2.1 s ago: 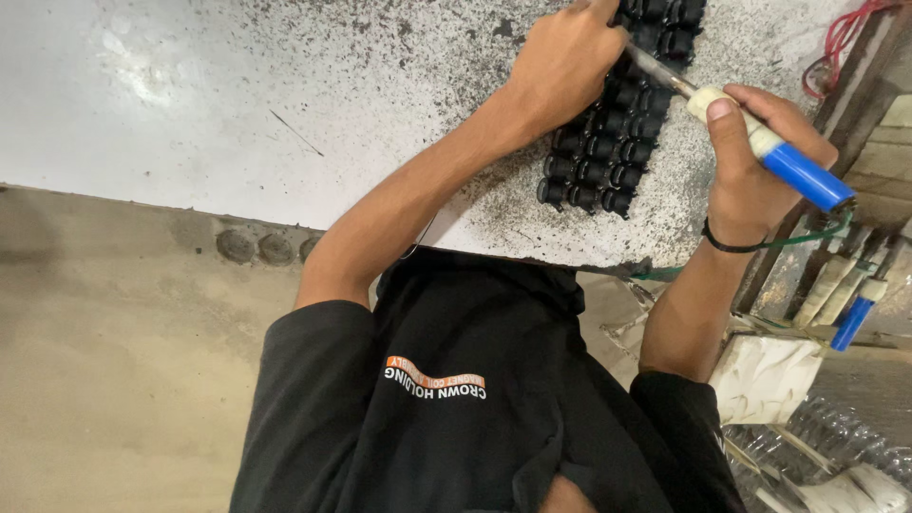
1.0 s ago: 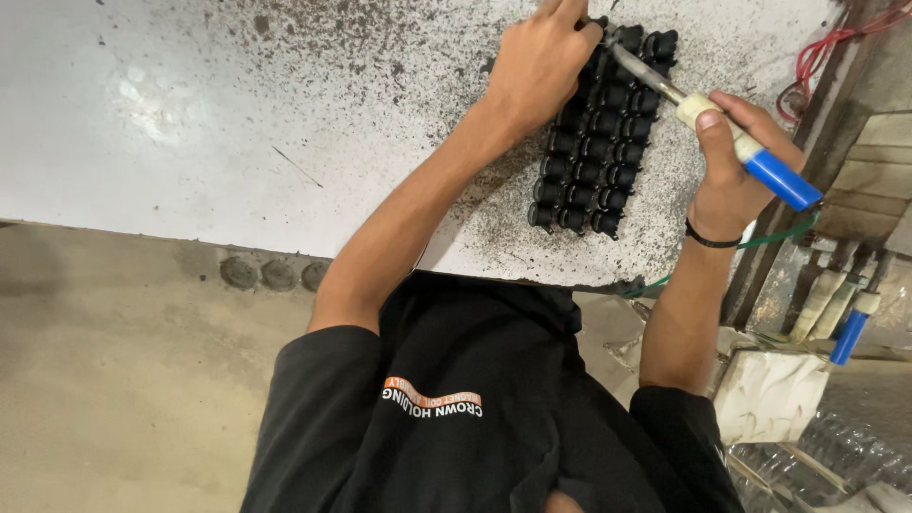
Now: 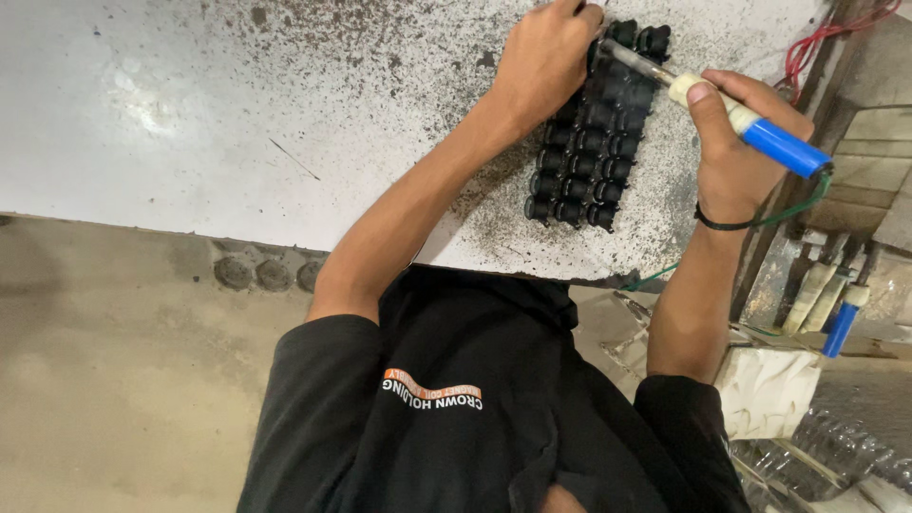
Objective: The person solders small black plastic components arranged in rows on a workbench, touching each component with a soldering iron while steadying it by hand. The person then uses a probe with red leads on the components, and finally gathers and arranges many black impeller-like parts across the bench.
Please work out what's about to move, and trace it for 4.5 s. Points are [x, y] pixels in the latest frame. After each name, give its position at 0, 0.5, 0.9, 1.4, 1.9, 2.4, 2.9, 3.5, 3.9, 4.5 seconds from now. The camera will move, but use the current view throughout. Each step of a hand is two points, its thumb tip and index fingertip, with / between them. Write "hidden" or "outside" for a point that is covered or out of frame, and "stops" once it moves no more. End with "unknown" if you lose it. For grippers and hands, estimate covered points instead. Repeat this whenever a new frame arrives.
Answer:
blue-handled soldering iron: [715, 105] [826, 275] [778, 378] [864, 317] [832, 311] [832, 311] [832, 311] hidden hidden hidden
cream-handled soldering iron: [811, 288] [811, 288] [811, 288] [811, 288] [780, 319] [664, 266] [644, 268] [591, 287] stops
thin solder wire: [414, 228] [411, 219] [485, 231] [570, 244] [577, 251] [571, 261] [562, 277] [515, 207] stops
left hand: [579, 37]/[589, 22] outside [568, 221]/[578, 223] [558, 246]/[567, 243] [567, 252]/[578, 248] [628, 276]/[639, 277] [546, 267]/[565, 264] [495, 216]/[513, 202] [495, 218]/[511, 205] [504, 219]/[514, 206]
right hand: [697, 89]/[710, 72] [769, 224]/[784, 212] [722, 347]/[722, 322] [735, 272]/[757, 269] [746, 315]/[753, 324] [626, 291]/[646, 279] [652, 299]/[632, 248] [575, 298]/[579, 274] stops

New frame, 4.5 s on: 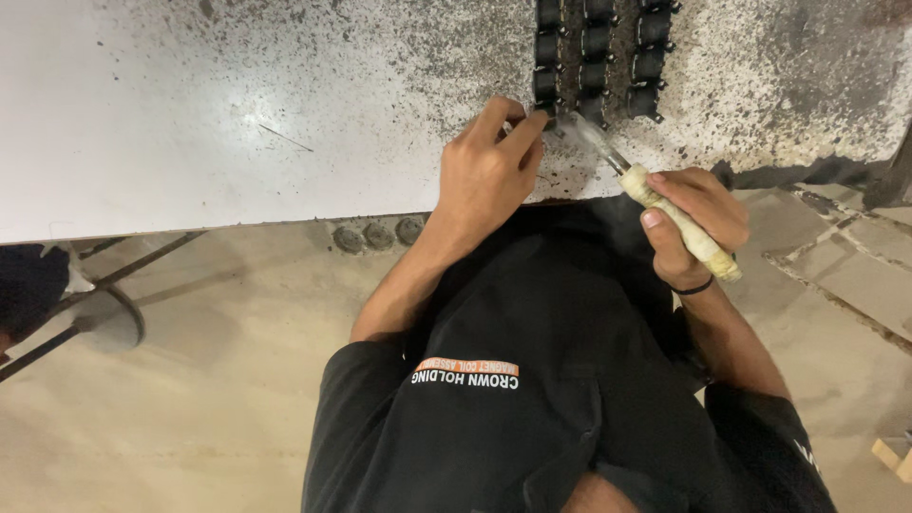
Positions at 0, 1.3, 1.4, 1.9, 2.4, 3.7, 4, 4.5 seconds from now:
cream-handled soldering iron: [650, 194] [655, 193] [648, 195] [649, 196] [653, 198] [676, 165] [669, 155] [669, 146]
thin solder wire: [550, 118] hidden hidden hidden hidden [561, 74] [557, 84] hidden
left hand: [537, 136]/[543, 117] [544, 129]/[548, 112] [545, 127]/[548, 110] [546, 129]/[551, 112] [545, 130]/[550, 111] [514, 111]/[536, 84] [533, 102]/[548, 80] [542, 95]/[553, 78]
right hand: [648, 210]/[657, 176] [652, 210]/[661, 178] [648, 208]/[657, 177] [649, 207]/[655, 177] [655, 209]/[662, 177] [694, 175]/[691, 147] [687, 168]/[693, 140] [695, 155]/[686, 133]

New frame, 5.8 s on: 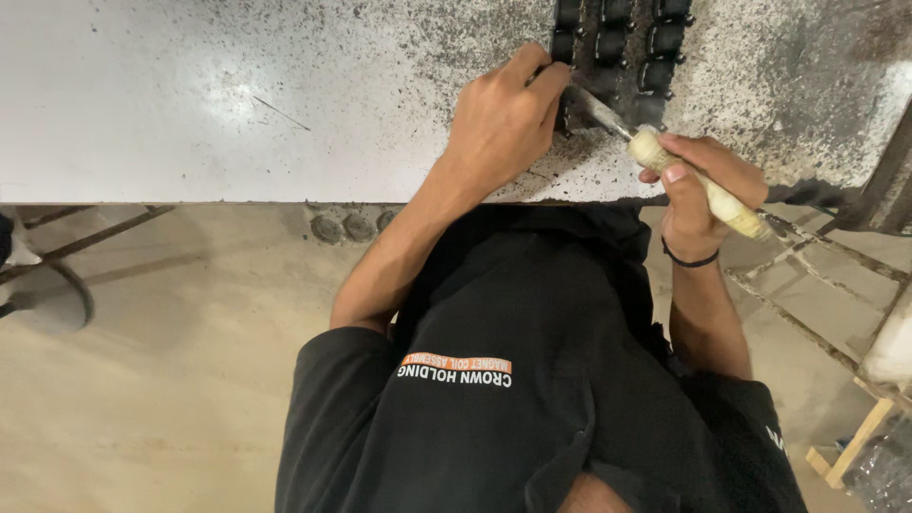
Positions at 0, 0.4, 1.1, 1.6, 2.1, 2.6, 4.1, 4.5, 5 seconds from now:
cream-handled soldering iron: [661, 157] [745, 147] [666, 138] [672, 135] [680, 129] [670, 138] [677, 95] stops
thin solder wire: hidden [583, 89] [577, 42] hidden hidden hidden [572, 8] stops
left hand: [549, 88]/[557, 74] [545, 98]/[560, 80] [552, 62]/[566, 46] [555, 65]/[564, 50] [554, 56]/[565, 45] [560, 49]/[569, 37] [553, 10]/[563, 2] [562, 19]/[573, 7] [567, 19]/[574, 7]
right hand: [681, 167]/[673, 141] [745, 157]/[749, 131] [677, 148]/[681, 127] [686, 146]/[689, 121] [691, 140]/[690, 115] [679, 141]/[678, 115] [685, 109]/[683, 75] [687, 106]/[685, 77] [696, 107]/[701, 83]

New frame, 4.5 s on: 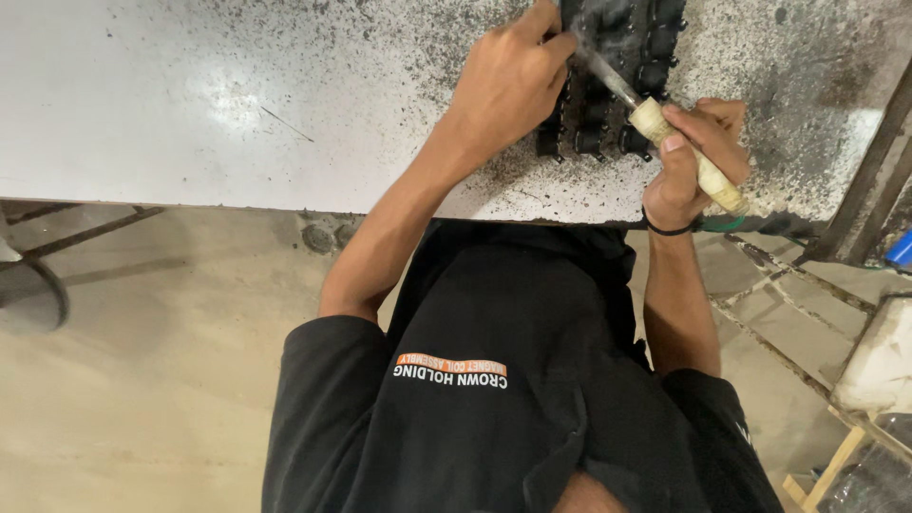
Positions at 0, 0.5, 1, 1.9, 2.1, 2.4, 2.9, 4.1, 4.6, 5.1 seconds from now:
cream-handled soldering iron: [660, 128] [666, 129] [664, 129] [689, 93] [676, 94] [672, 98] [678, 90] [690, 62] stops
thin solder wire: [570, 43] [572, 43] [575, 43] [584, 21] [586, 16] [589, 9] hidden hidden hidden [430, 206]
left hand: [557, 52]/[568, 42] [562, 52]/[569, 42] [559, 46]/[565, 40] [552, 20]/[574, 7] outside [556, 26]/[575, 5] [563, 21]/[570, 10] unknown
right hand: [670, 138]/[670, 111] [679, 139]/[684, 118] [673, 146]/[673, 117] [716, 105]/[709, 82] [696, 107]/[692, 83] [691, 106]/[686, 81] [696, 97]/[688, 77] [712, 68]/[705, 46] [698, 62]/[693, 43] [703, 64]/[696, 42]

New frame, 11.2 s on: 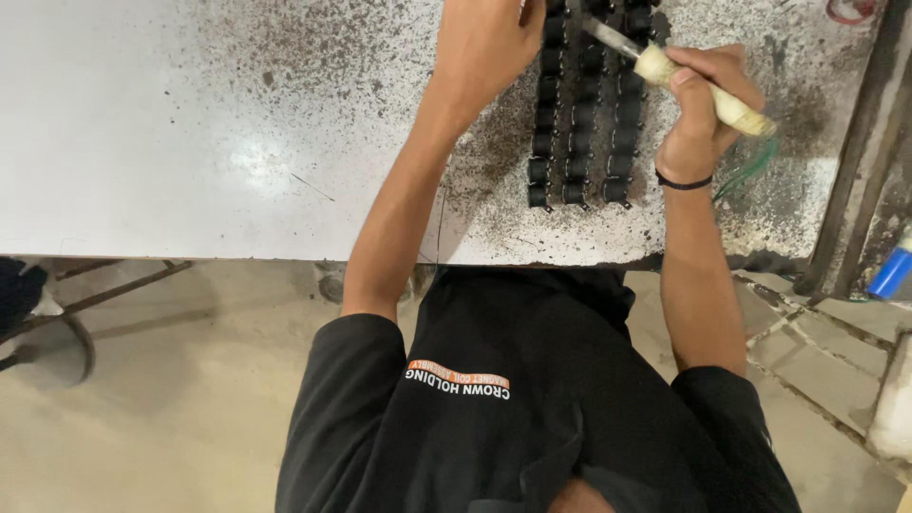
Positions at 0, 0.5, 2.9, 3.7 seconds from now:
cream-handled soldering iron: [674, 76] [663, 78] [705, 47] [707, 44]
left hand: [536, 3]/[529, 2] [554, 26]/[553, 23] unknown
right hand: [685, 72]/[678, 55] [671, 82]/[663, 64] [726, 44]/[712, 34] [725, 47]/[718, 35]

